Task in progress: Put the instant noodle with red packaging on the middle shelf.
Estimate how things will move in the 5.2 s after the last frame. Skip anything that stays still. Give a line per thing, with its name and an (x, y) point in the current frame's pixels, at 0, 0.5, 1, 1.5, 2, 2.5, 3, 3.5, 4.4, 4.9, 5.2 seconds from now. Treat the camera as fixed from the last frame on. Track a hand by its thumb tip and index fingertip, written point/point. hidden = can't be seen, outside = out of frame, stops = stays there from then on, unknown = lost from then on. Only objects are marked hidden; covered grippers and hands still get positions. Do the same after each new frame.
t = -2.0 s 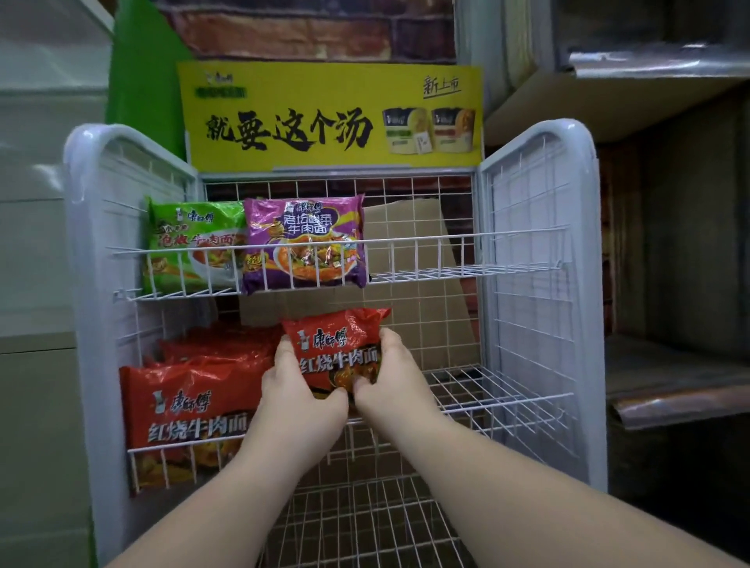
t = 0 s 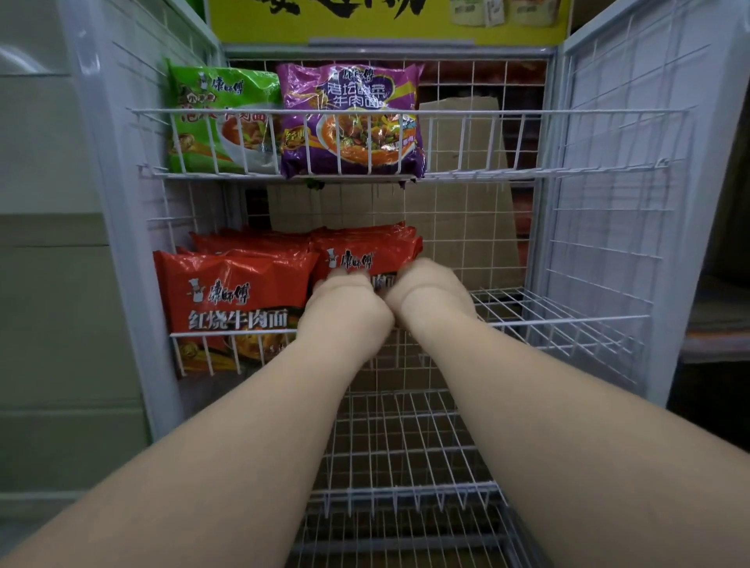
left hand: (365, 313)/(352, 286) (407, 317)/(425, 305) (457, 533)/(451, 485) outside outside unknown
right hand: (384, 290)/(400, 298) (424, 313)/(432, 332) (467, 520)/(476, 503) outside outside outside outside outside outside outside outside

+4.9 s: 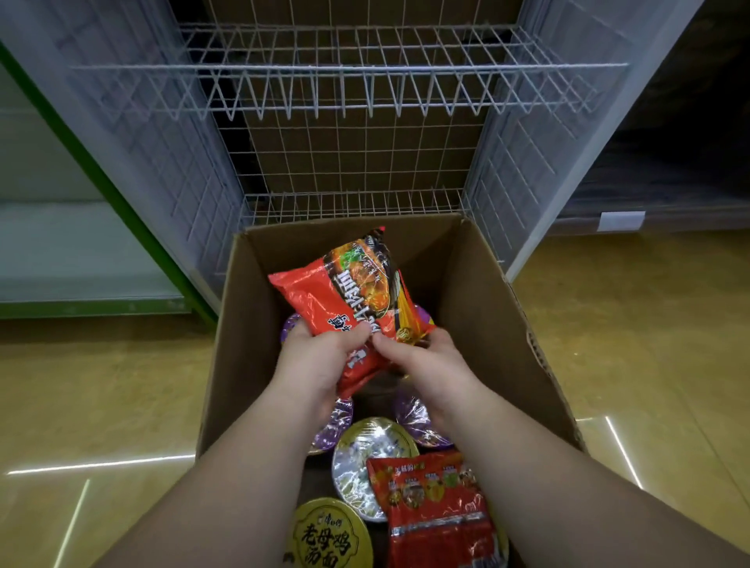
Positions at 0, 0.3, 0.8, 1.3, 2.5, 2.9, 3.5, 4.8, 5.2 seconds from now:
red instant noodle packet: (352, 307) (368, 344) (370, 295) (368, 99) outside outside outside outside outside
left hand: (372, 327)/(353, 306) (354, 373)/(361, 331) (332, 273)/(302, 268) (273, 51)/(278, 44) unknown
right hand: (370, 335)/(404, 322) (369, 337)/(396, 255) (390, 282)/(398, 263) (422, 4)/(436, 17) outside outside outside outside (401, 159)/(428, 122)

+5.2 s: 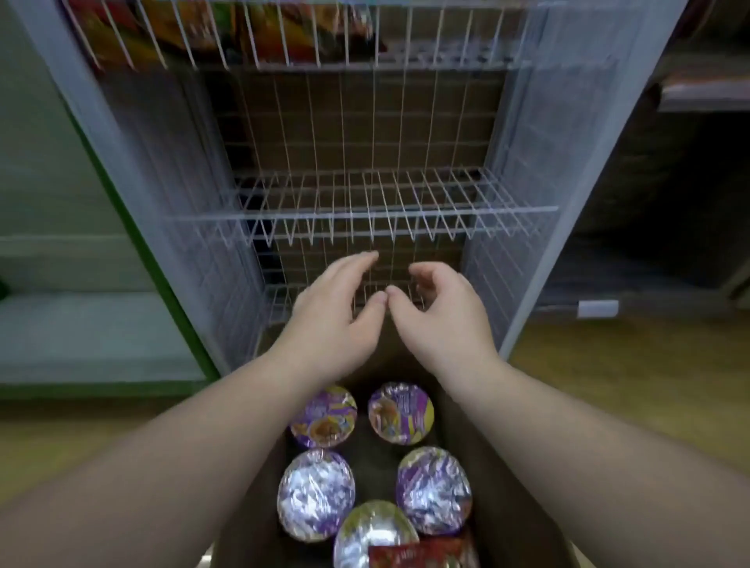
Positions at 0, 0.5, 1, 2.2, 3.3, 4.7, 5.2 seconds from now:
red instant noodle packet: (424, 555) (424, 555) (424, 555) (384, 564) (399, 420) (384, 55) outside
left hand: (382, 289)/(375, 243) (402, 419)/(380, 361) (395, 555)/(381, 506) (386, 502)/(374, 496) (366, 376)/(369, 397) (333, 109)/(303, 75) outside
right hand: (392, 284)/(412, 256) (395, 400)/(412, 370) (403, 530)/(410, 514) (385, 509)/(390, 468) (422, 414)/(419, 391) (409, 104)/(451, 70) outside

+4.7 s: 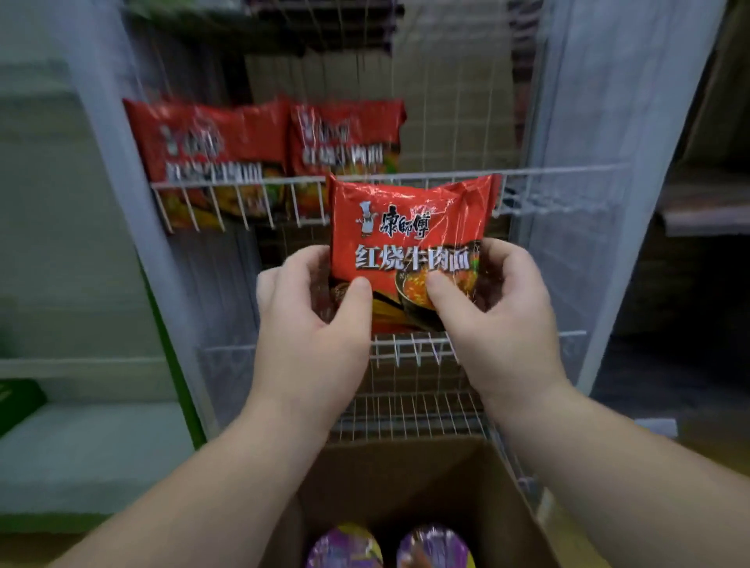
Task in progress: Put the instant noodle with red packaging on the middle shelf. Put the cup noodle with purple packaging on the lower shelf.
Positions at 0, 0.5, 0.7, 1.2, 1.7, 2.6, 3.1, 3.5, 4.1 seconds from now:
red instant noodle packet: (408, 252) (357, 75) (351, 74) (343, 124) (345, 157) stops
left hand: (362, 276)/(337, 248) (332, 120)/(303, 66) (328, 108)/(303, 71) (318, 133)/(282, 109) (311, 162)/(320, 152) (384, 284)/(368, 257) (392, 427)/(369, 376) (408, 539)/(381, 468) outside/(386, 531)
right hand: (430, 271)/(465, 239) (382, 130)/(419, 59) (375, 119)/(404, 56) (362, 157)/(390, 119) (371, 160)/(398, 141) (391, 276)/(400, 262) (416, 422)/(431, 397) (420, 521)/(445, 480) outside/(455, 538)

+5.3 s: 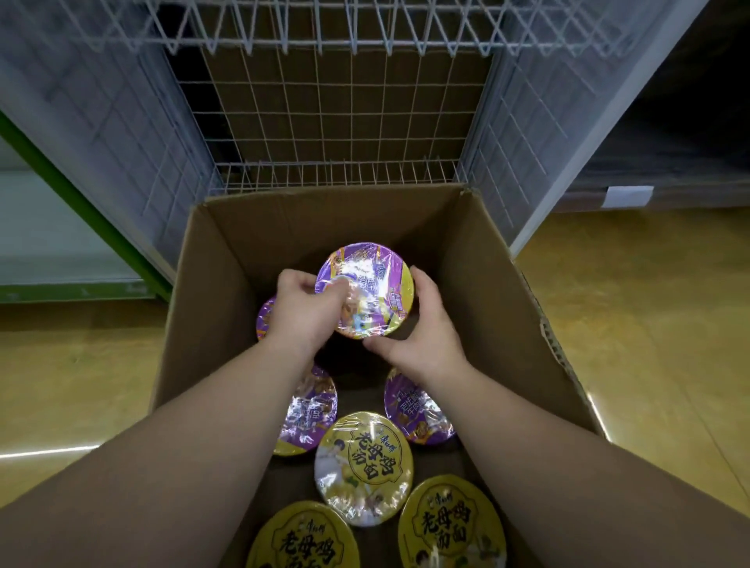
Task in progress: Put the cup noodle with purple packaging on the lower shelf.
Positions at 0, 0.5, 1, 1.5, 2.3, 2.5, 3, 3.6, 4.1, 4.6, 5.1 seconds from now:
purple cup noodle: (364, 290) (349, 184) outside outside outside outside outside outside stops
purple cup noodle: (268, 319) (268, 319) (268, 319) (268, 319) (268, 319) (268, 319) (268, 319) (268, 319) (268, 319) (268, 319) (296, 321)
left hand: (343, 274)/(320, 280) (312, 153)/(288, 149) outside outside outside outside outside outside (199, 57)/outside (311, 235)/(281, 210) (270, 295)/(261, 316)
right hand: (366, 342)/(413, 267) (336, 254)/(424, 150) outside outside outside outside outside outside (219, 69)/outside (326, 244)/(357, 201) (324, 315)/(357, 283)

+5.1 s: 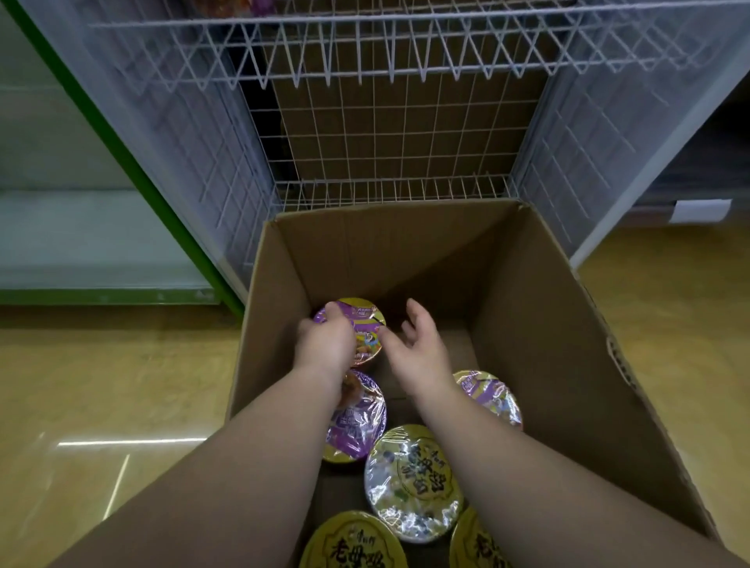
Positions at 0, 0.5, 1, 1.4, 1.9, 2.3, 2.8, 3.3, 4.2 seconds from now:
purple cup noodle: (352, 330) (348, 332) (367, 318) (391, 287) (406, 239) (412, 237) (399, 270) (392, 171) outside
left hand: (327, 305)/(316, 324) (344, 338)/(326, 326) (357, 322)/(328, 322) (372, 273)/(343, 290) (313, 194)/(340, 218) (339, 181)/(364, 189) (355, 200)/(390, 248) (331, 108)/(370, 160) outside
right hand: (377, 326)/(408, 296) (351, 355)/(391, 325) (368, 348)/(390, 311) (401, 303)/(426, 264) (420, 226)/(455, 192) (444, 200)/(471, 197) (449, 206)/(434, 210) (457, 166)/(464, 132) outside

